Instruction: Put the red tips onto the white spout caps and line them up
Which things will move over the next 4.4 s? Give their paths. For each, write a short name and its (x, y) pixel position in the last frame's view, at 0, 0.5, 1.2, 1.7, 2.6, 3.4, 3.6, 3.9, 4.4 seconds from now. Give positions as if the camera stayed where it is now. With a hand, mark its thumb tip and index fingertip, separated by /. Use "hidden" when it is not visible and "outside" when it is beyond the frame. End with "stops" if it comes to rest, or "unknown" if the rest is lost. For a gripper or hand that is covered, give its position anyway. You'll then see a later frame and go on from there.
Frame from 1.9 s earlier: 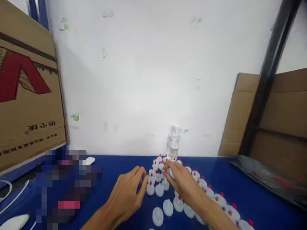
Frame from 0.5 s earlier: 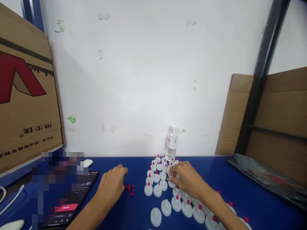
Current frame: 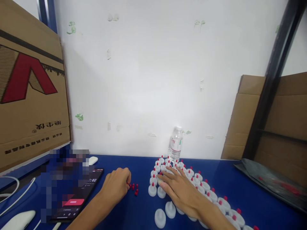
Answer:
white spout cap: (171, 183) (164, 181) (155, 178) (167, 176) hidden hidden hidden hidden hidden
white spout cap: (153, 190) (153, 190) (153, 190) (153, 190) (153, 190) (153, 190) (153, 193) (161, 178) (160, 183)
small red tip: (153, 184) (153, 184) (153, 184) (153, 184) (153, 184) (153, 184) (153, 187) (155, 176) hidden
left hand: (123, 185)/(128, 184) (146, 169)/(144, 175) (153, 167)/(151, 181) (139, 170)/(135, 187) (122, 179)/(127, 182) (152, 185)/(156, 183) (153, 190)/(156, 189) (155, 182)/(156, 186) (150, 181)/(154, 186)
right hand: (162, 184)/(156, 178) (161, 183)/(159, 180) (161, 183)/(153, 185) (181, 167)/(169, 166) (166, 179)/(157, 175) (177, 169)/(172, 176) (179, 169)/(174, 175) (174, 173)/(171, 166) (160, 186)/(157, 181)

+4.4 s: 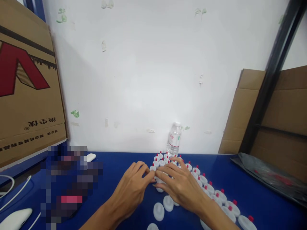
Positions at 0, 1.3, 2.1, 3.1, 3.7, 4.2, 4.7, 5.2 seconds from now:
white spout cap: (158, 178) (144, 200) hidden hidden hidden hidden hidden hidden
white spout cap: (152, 176) (152, 176) (144, 177) (152, 185) (149, 195) (143, 195) stops
white spout cap: (153, 169) (153, 169) (153, 169) (153, 169) (153, 169) (153, 169) (153, 169) (146, 170)
small red tip: (152, 171) (152, 171) (142, 171) hidden hidden hidden hidden hidden
left hand: (149, 176)/(152, 181) (141, 172)/(145, 166) (142, 171)/(144, 174) (139, 156)/(132, 170) (128, 212)/(120, 207) (132, 195)/(130, 189) (136, 170)/(136, 177) (134, 170)/(134, 174)
right hand: (158, 182)/(155, 177) (161, 175)/(155, 177) (153, 188)/(146, 181) (170, 162)/(165, 157) (147, 197)/(146, 196) (158, 180)/(153, 183) (161, 175)/(153, 172) (144, 175)/(141, 171)

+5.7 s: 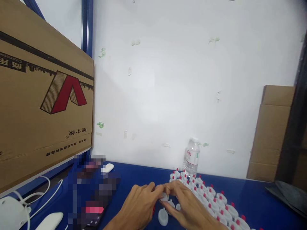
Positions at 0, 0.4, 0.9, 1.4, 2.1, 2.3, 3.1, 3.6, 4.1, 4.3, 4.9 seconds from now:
white spout cap: (164, 197) (165, 193) (165, 189) stops
white spout cap: hidden hidden (173, 178) (177, 181) (174, 178) (173, 179) (171, 185) stops
white spout cap: hidden hidden hidden hidden hidden hidden hidden (172, 174) (162, 182) (173, 168) (169, 178)
left hand: (152, 198)/(159, 199) (147, 184)/(149, 189) (142, 202)/(150, 196) (154, 183)/(155, 187) (150, 174)/(147, 190) (143, 182)/(142, 192) (142, 198)/(144, 199) (150, 177)/(151, 182) (153, 173)/(151, 190) (147, 172)/(144, 187) (136, 191)/(141, 189)
right hand: (165, 200)/(166, 198) (170, 187)/(164, 182) (172, 184)/(168, 178) (172, 185)/(172, 184) (178, 177)/(173, 177) (175, 183)/(168, 175) (175, 176)/(171, 175) (167, 177)/(168, 173) (165, 183)/(159, 188) (171, 168)/(167, 166) (178, 169)/(174, 169)

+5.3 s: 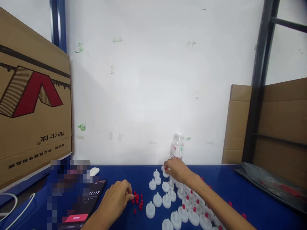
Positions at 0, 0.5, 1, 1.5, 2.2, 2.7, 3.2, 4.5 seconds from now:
white spout cap: (166, 172) (150, 180) (149, 184) (151, 185) (152, 183) (163, 160) (163, 177) (163, 177)
left hand: (129, 194)/(130, 196) (145, 182)/(142, 187) (144, 179)/(140, 191) (144, 171)/(139, 187) (148, 174)/(142, 189) (142, 174)/(135, 189) (125, 185)/(131, 186) (142, 178)/(142, 183)
right hand: (165, 170)/(166, 168) (147, 183)/(146, 181) (144, 192)/(141, 185) (146, 179)/(142, 179) (147, 186)/(144, 181) (160, 158)/(158, 158) (164, 175)/(164, 174) (149, 189)/(141, 171)

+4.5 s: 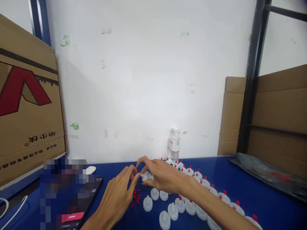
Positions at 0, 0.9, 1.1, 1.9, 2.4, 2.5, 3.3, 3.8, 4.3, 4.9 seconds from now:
white spout cap: (145, 176) (162, 163) (162, 163) hidden hidden hidden hidden hidden hidden hidden
white spout cap: hidden hidden hidden hidden (145, 172) (144, 175) (153, 168) (157, 165) stops
left hand: (138, 173)/(138, 178) (126, 177)/(126, 187) (123, 182)/(126, 188) (128, 183)/(129, 190) (139, 175)/(138, 177) (137, 175)/(139, 178) (131, 173)/(133, 179) (123, 184)/(126, 186) (126, 178)/(125, 190) (139, 176)/(141, 183)
right hand: (145, 184)/(136, 167) (162, 155)/(165, 161) (162, 162)/(167, 169) (157, 161)/(156, 161) (146, 178)/(137, 172) (143, 182)/(134, 174) (169, 167)/(158, 158) (165, 165)/(165, 159) (163, 160)/(167, 164) (146, 183)/(141, 173)

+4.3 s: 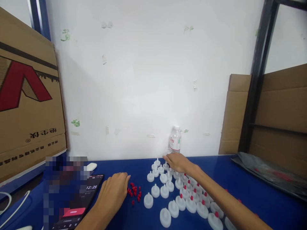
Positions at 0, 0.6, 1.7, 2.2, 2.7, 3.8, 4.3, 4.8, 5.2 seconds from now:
white spout cap: hidden (146, 173) (166, 166) (166, 166) (166, 166) hidden hidden hidden hidden
white spout cap: hidden hidden hidden hidden (163, 159) (143, 167) (150, 175) (142, 181) (141, 184)
left hand: (127, 175)/(126, 186) (140, 173)/(142, 180) (128, 183)/(127, 192) (121, 183)/(124, 188) (129, 170)/(130, 179) (134, 168)/(132, 184) (121, 176)/(124, 183) (125, 179)/(128, 183) (125, 180)/(128, 185)
right hand: (164, 158)/(168, 162) (147, 180)/(142, 170) (162, 158)/(164, 161) unknown

